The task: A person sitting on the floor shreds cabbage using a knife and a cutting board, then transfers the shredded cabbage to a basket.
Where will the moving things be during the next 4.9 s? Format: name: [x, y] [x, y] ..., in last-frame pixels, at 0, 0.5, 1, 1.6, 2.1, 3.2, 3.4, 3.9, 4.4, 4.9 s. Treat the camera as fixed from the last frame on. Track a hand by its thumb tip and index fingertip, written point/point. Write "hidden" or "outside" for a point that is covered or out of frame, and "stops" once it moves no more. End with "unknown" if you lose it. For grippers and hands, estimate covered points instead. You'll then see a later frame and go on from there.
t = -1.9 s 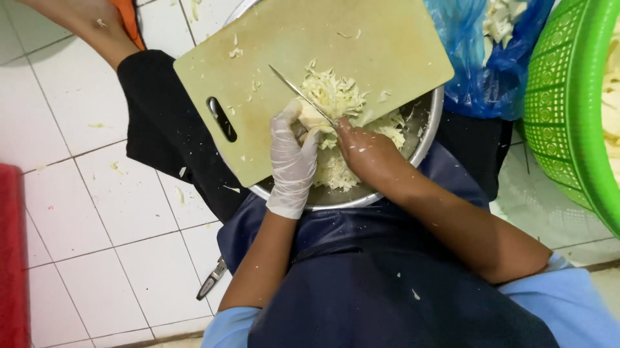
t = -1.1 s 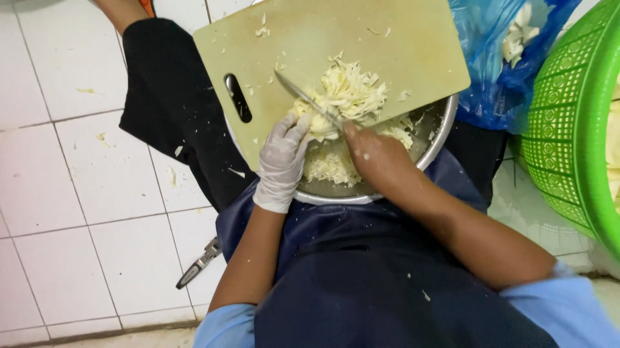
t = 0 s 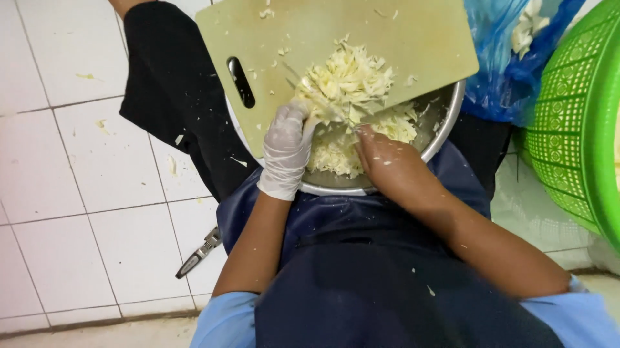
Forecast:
kitchen knife: [322, 99] [318, 97] [313, 98] [320, 86] [309, 105] [331, 69] [321, 42] [343, 146] [344, 131] [360, 125]
pale green cutting board: [335, 50] [335, 50] [335, 50] [335, 50] [326, 64] [326, 48] stops
small cabbage chunk: [306, 103] [305, 107] [304, 113] [304, 122] [304, 122] [294, 131] [260, 111] [471, 47] hidden hidden
left hand: [320, 116]/[311, 113] [321, 118]/[309, 118] [322, 118]/[310, 116] [308, 109]/[272, 82] [297, 161]/[262, 103] [311, 126]/[299, 102] [274, 106]/[262, 88] [366, 60]/[363, 35] [550, 65]/outside [459, 88]/[465, 43]
right hand: [358, 149]/[361, 135] [348, 148]/[355, 136] [341, 147]/[348, 139] [347, 137]/[355, 118] [336, 154]/[344, 136] [362, 126]/[366, 105] [361, 45]/[371, 58] [399, 140]/[399, 139] [421, 154]/[422, 151] outside

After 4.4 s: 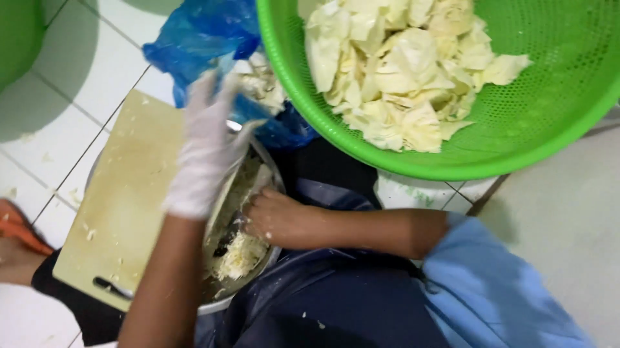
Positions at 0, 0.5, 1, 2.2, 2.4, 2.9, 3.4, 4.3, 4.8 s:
kitchen knife: [231, 230] [239, 214] [239, 214] [239, 214] [239, 214] [232, 233] [233, 223] [173, 202] [173, 204]
large cabbage wedge: [407, 63] [407, 63] [406, 61] [191, 175] [99, 249] [140, 239] [134, 231] [157, 230] [157, 228]
left hand: [253, 125]/[236, 71] [208, 193]/[193, 159] [220, 190]/[208, 155] [180, 255]/[50, 225] [64, 316]/[44, 264] [145, 264]/[56, 264] [138, 250]/[62, 233] [167, 237]/[119, 234] [168, 238]/[117, 236]
right hand: [252, 233]/[253, 229] [450, 74]/[454, 56] [423, 99]/[419, 65] [243, 172]/[240, 160] [241, 231]/[235, 221] [249, 209]/[243, 205] [257, 226]/[253, 207] [213, 214]/[210, 205] [209, 220]/[203, 209]

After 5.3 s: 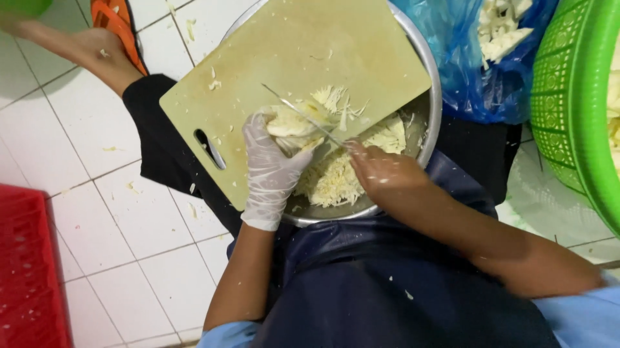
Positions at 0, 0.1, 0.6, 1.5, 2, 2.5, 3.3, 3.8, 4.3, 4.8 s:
kitchen knife: [308, 119] [303, 109] [313, 107] [313, 112] [310, 116] [308, 116] [305, 117] [308, 114] [312, 124] [301, 119]
left hand: [315, 144]/[272, 113] [315, 145]/[272, 114] [314, 148]/[271, 117] [319, 146]/[268, 118] [318, 146]/[268, 117] [322, 150]/[269, 119] [312, 148]/[266, 121] [313, 154]/[270, 114] [310, 147]/[263, 122] [314, 147]/[261, 125]
right hand: [353, 158]/[351, 145] [349, 154]/[339, 136] [355, 152]/[353, 135] [351, 157]/[353, 141] [347, 159]/[346, 145] [344, 158]/[344, 142] [340, 161]/[341, 150] [344, 158]/[344, 138] [343, 168]/[345, 150] [337, 167]/[336, 148]

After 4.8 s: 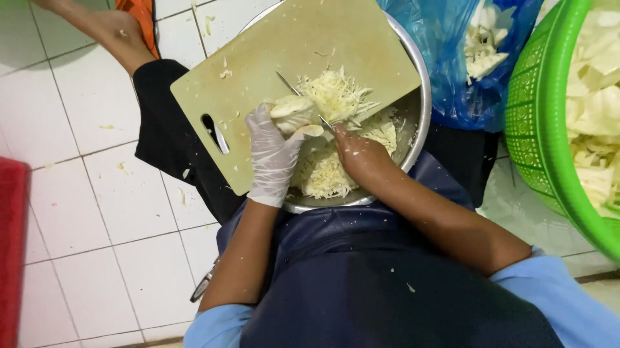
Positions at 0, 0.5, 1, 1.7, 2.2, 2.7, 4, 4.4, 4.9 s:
kitchen knife: [308, 103] [315, 107] [305, 105] [315, 112] [312, 112] [278, 116] [341, 135] [306, 85] [284, 42]
large cabbage wedge: [292, 113] [291, 114] [292, 116] [289, 117] [274, 126] [268, 123] stops
left hand: [318, 128]/[271, 103] [316, 127]/[266, 103] [329, 129]/[253, 96] [304, 129]/[250, 78] [290, 130]/[235, 84] [292, 137]/[232, 98] [260, 122]/[239, 88] [292, 137]/[233, 91] [289, 136]/[228, 96]
right hand: [337, 149]/[337, 133] [337, 152]/[341, 133] [335, 154]/[334, 135] [339, 150]/[341, 129] [341, 151]/[345, 131] [317, 155]/[322, 136] [388, 174]/[379, 148] [336, 140]/[338, 110] [291, 85]/[293, 65]

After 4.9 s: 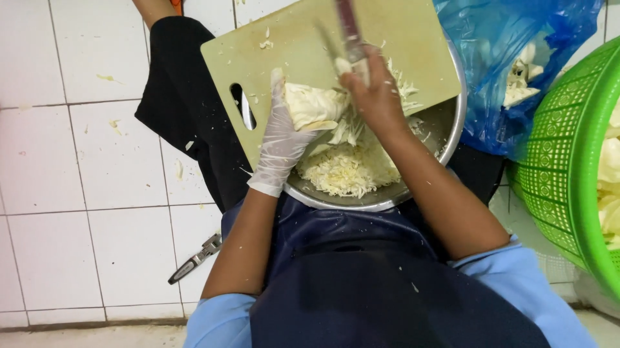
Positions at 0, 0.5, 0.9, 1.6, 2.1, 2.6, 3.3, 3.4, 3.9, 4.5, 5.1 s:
kitchen knife: [350, 29] [375, 64] [394, 90] [408, 139] [384, 109] [353, 91] [357, 92] [351, 77] [348, 87] [364, 93] [349, 86]
large cabbage wedge: [314, 105] [324, 102] [313, 106] [322, 91] [341, 99] [337, 102] [335, 102] stops
cabbage leaf scrap: [353, 70] [593, 54] [554, 82] stops
left hand: [335, 127]/[275, 72] [343, 126]/[285, 59] [333, 116]/[295, 63] [338, 102]/[306, 46] [359, 125]/[325, 59] [306, 57]/[356, 81] [313, 61]/[328, 84] [325, 86]/[316, 80] [352, 124]/[300, 64] [323, 85]/[323, 80] [356, 123]/[300, 67]
right hand: [344, 75]/[350, 55] [613, 50]/outside [421, 133]/[417, 120] [456, 155]/[441, 143] [412, 155]/[413, 131] [377, 139]/[373, 118] [381, 131]/[374, 134] [373, 113]/[364, 139] [368, 131]/[368, 119] [382, 138]/[381, 127] [365, 138]/[370, 115]

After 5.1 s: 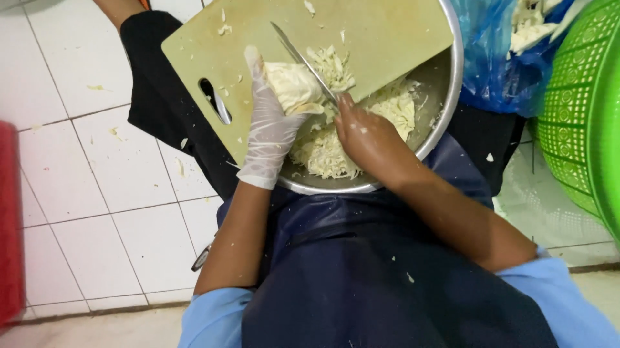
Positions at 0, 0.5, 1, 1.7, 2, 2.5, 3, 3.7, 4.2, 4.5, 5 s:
kitchen knife: [310, 68] [327, 74] [319, 74] [302, 82] [339, 34] [384, 115] [349, 78] [343, 67] [347, 70] [328, 79] [296, 80]
large cabbage wedge: [294, 87] [294, 97] [293, 91] [287, 89] [260, 97] [271, 85] [312, 85] [310, 88] [311, 89] [311, 91] [289, 97]
left hand: [323, 109]/[253, 56] [255, 57]/[277, 92] [313, 109]/[249, 58] [307, 114]/[247, 57] [278, 113]/[225, 73] [292, 105]/[237, 58] [325, 100]/[277, 45] [330, 98]/[286, 58] [324, 95]/[287, 62] [328, 94]/[286, 61] [305, 123]/[261, 75]
right hand: [336, 124]/[340, 96] [347, 112]/[342, 118] [339, 122]/[338, 107] [326, 130]/[327, 114] [368, 79]/[365, 58] [433, 126]/[422, 116] [381, 129]/[385, 110] [372, 121]/[376, 102] [348, 135]/[354, 115] [348, 128]/[353, 109] [331, 119]/[335, 102]

